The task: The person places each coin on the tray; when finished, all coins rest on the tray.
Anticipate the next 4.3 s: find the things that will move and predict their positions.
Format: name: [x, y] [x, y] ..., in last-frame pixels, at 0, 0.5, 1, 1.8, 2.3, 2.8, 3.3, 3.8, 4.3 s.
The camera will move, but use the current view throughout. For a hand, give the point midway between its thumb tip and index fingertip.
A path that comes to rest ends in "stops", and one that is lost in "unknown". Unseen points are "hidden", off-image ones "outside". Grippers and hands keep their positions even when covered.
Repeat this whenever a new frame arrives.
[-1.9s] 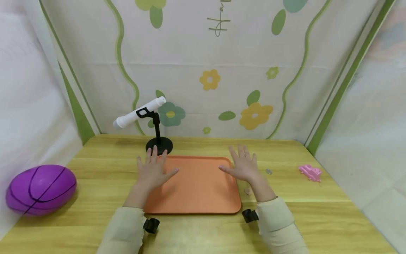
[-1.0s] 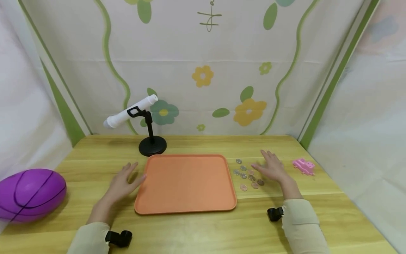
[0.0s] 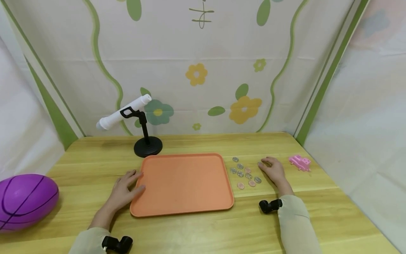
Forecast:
silver coin: [261, 164] [260, 165] [261, 165] [258, 159] [238, 149] [210, 145] [184, 150] [162, 160] [151, 171]
right hand: [262, 163] [262, 165] [263, 165] [259, 158] [238, 150] [211, 145] [182, 151] [161, 159] [149, 168]

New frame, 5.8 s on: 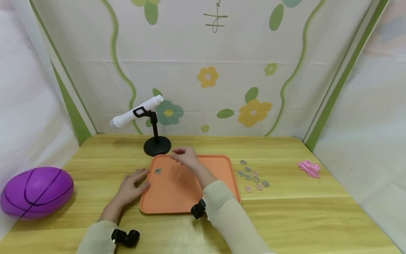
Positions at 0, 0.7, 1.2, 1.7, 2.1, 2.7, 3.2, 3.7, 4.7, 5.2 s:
silver coin: [265, 183] [265, 183] [265, 183] [265, 183] [265, 183] [265, 183] [267, 184] [268, 183] [230, 162] [196, 159]
right hand: [169, 154] [206, 147] [247, 157] [271, 172] [271, 179] [266, 184] [267, 185] [267, 183] [231, 161] [197, 159]

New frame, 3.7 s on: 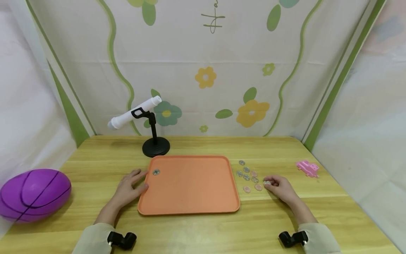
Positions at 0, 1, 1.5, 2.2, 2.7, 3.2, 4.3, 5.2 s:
silver coin: [266, 183] [229, 163] [195, 160] [173, 168] [171, 171] stops
right hand: [265, 184] [229, 161] [195, 160] [172, 167] [170, 170] [170, 172] [192, 159] [251, 168]

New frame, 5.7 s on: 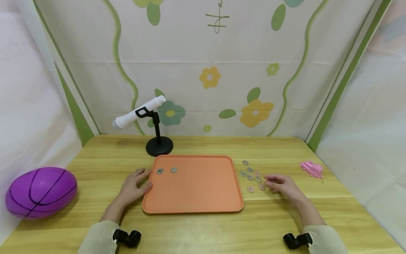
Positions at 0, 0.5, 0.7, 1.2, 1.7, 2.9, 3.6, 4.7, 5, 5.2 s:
copper coin: [262, 187] [262, 187] [261, 187] [260, 187] [262, 187] [264, 176] [216, 162] [187, 168] stops
right hand: [267, 182] [264, 186] [262, 187] [261, 188] [262, 189] [264, 176] [216, 161] [187, 166] stops

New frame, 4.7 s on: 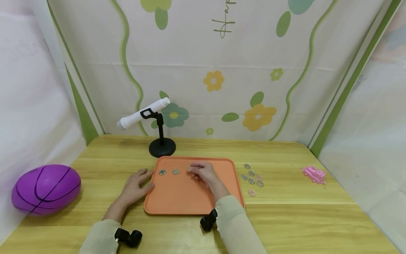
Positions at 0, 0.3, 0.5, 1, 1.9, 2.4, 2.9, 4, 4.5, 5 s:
right hand: [190, 168] [189, 170] [189, 171] [189, 171] [208, 159] [237, 164] [252, 179] [251, 192] [251, 194] [250, 190]

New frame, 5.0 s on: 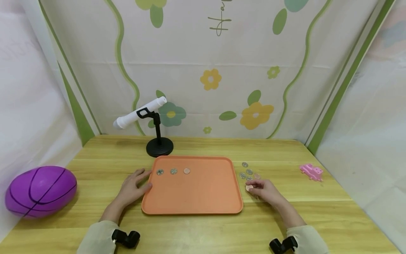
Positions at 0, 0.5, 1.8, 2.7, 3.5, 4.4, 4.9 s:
copper coin: [249, 188] [234, 171] [201, 170] stops
right hand: [248, 188] [234, 170] [200, 168] [201, 170] [226, 160] [263, 177] [262, 182]

